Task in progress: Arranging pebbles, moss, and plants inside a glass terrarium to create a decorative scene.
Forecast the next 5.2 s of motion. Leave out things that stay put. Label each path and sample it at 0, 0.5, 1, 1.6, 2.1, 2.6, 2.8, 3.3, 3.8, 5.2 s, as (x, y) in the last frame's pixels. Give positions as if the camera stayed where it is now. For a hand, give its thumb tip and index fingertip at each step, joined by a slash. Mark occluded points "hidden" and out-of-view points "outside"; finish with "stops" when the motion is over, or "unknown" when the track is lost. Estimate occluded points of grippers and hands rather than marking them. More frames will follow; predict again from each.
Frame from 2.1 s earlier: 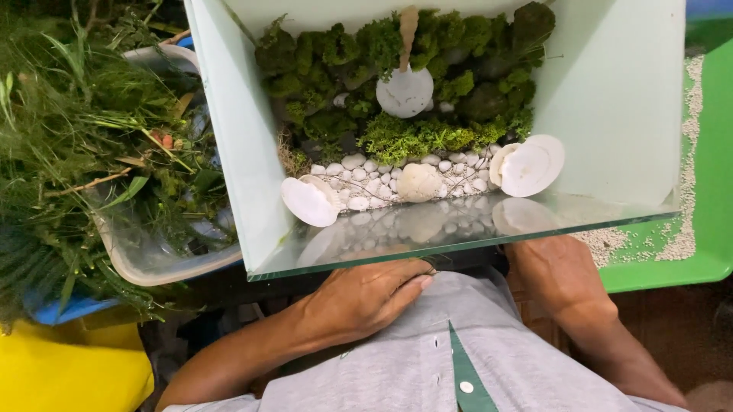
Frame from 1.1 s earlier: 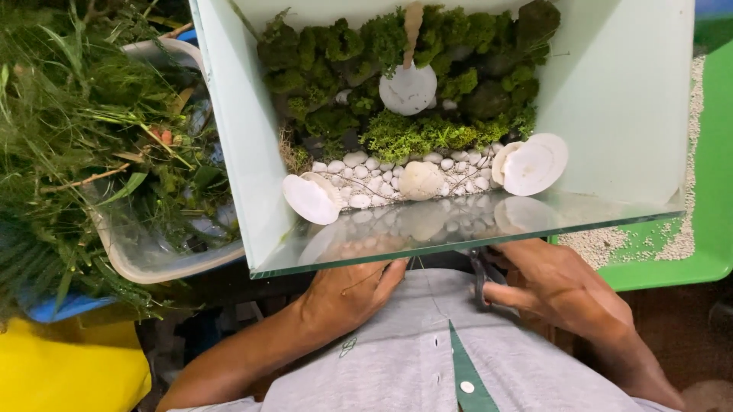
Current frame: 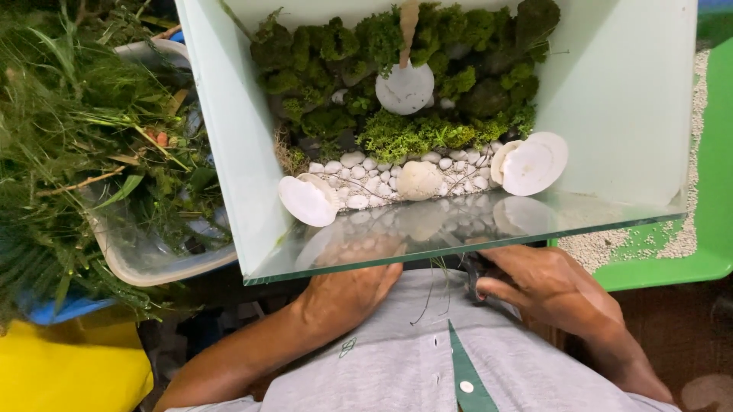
black and red scissors: (470, 264) (475, 265) (466, 262) (459, 264) (460, 265) (477, 263) (478, 262) (482, 259) (488, 267) (611, 255)
bunch of thin grass strands: (436, 270) (429, 256) hidden hidden hidden hidden hidden (440, 294) hidden (467, 298)
left hand: (399, 261)/(399, 227) (398, 267)/(408, 246) (408, 236)/(424, 234) (399, 248)/(405, 223) (408, 239)/(414, 227) (374, 263)/(408, 253) (369, 277)/(405, 254) (380, 254)/(390, 225) (384, 267)/(405, 238) (414, 302)/(355, 317)
right hand: (480, 283)/(477, 251) (489, 288)/(476, 251) (481, 276)/(468, 237) (470, 268)/(455, 232) (470, 268)/(456, 236) (490, 270)/(472, 236) (494, 273)/(474, 235) (496, 276)/(480, 235) (495, 274)/(486, 220) (623, 250)/(631, 222)

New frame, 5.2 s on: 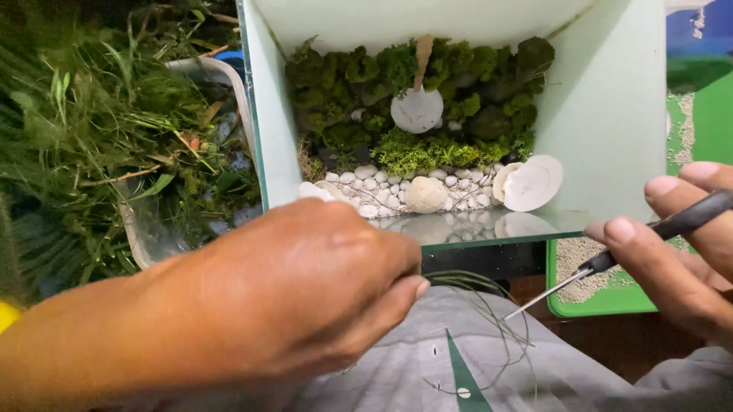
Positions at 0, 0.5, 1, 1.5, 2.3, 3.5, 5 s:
black and red scissors: (600, 262) (582, 257) (578, 268) (579, 267) (600, 274) (590, 258) (601, 264)
bunch of thin grass strands: (467, 286) (462, 285) (464, 282) (464, 277) (459, 266) (488, 263) (495, 262)
left hand: (420, 288)/(365, 301) (413, 268)/(342, 271) (413, 266)/(343, 266) (411, 262)/(343, 267) (404, 253)/(334, 247) (425, 242)/(356, 244) (433, 249)/(369, 252)
right hand: (611, 260)/(615, 229) (632, 236)/(593, 222) (632, 262)/(586, 237) (647, 269)/(591, 236) (654, 267)/(612, 247) (648, 253)/(613, 226) (649, 261)/(620, 235)

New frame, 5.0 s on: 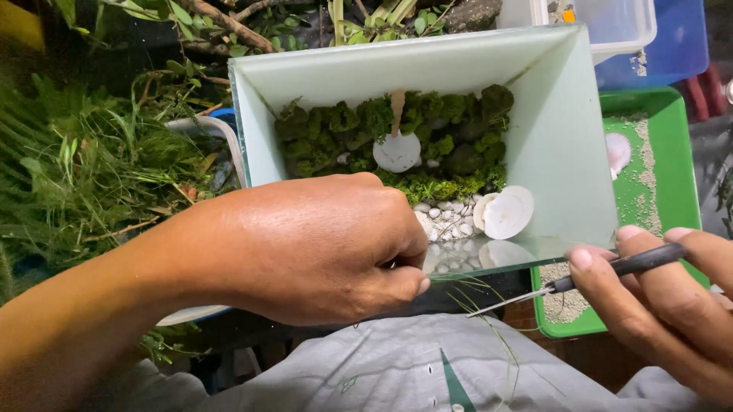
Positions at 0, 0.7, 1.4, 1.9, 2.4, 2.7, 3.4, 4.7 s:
black and red scissors: (566, 283) (614, 351) (505, 313) (456, 296) stops
bunch of thin grass strands: (462, 290) (445, 267) (458, 189) (468, 125) (480, 99) (446, 100) (411, 89) (376, 126)
left hand: (406, 280)/(350, 287) (405, 267)/(343, 277) (396, 204)/(397, 200) (428, 152)/(431, 147) (441, 133)/(440, 126) (454, 131)/(440, 126) (403, 109)/(400, 122) (359, 142)/(362, 134)
right hand: (608, 277)/(579, 255) (609, 358)/(609, 310) (478, 274)/(450, 265) (526, 351)/(525, 336) (472, 130)/(465, 72) (454, 103)/(457, 88) (438, 99)/(443, 82) (396, 119)/(400, 119)

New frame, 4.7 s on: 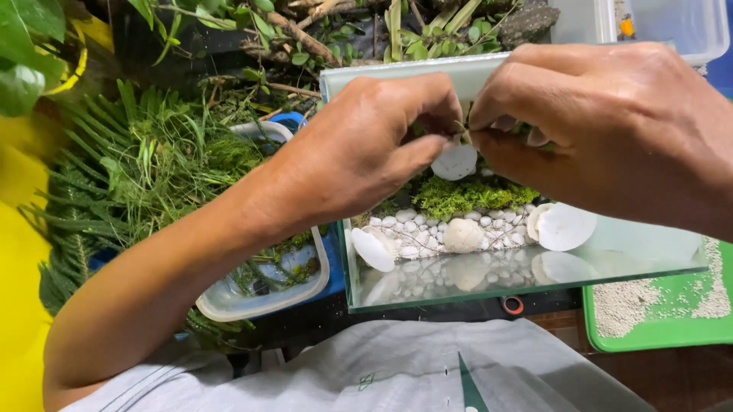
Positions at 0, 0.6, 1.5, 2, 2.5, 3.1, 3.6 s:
bunch of thin grass strands: (464, 128) (471, 153) hidden hidden hidden hidden hidden
left hand: (445, 143)/(450, 135) (447, 153)/(451, 149) (398, 117)/(410, 112) (370, 126)/(378, 105) (363, 119)/(368, 105) (362, 123)/(369, 103) (364, 114)/(371, 96)
right hand: (484, 121)/(492, 121) (536, 140)/(530, 124) (445, 159)/(467, 153) (408, 143)/(404, 151) (407, 139)/(403, 152) (410, 136)/(405, 154) (434, 140)/(437, 147)

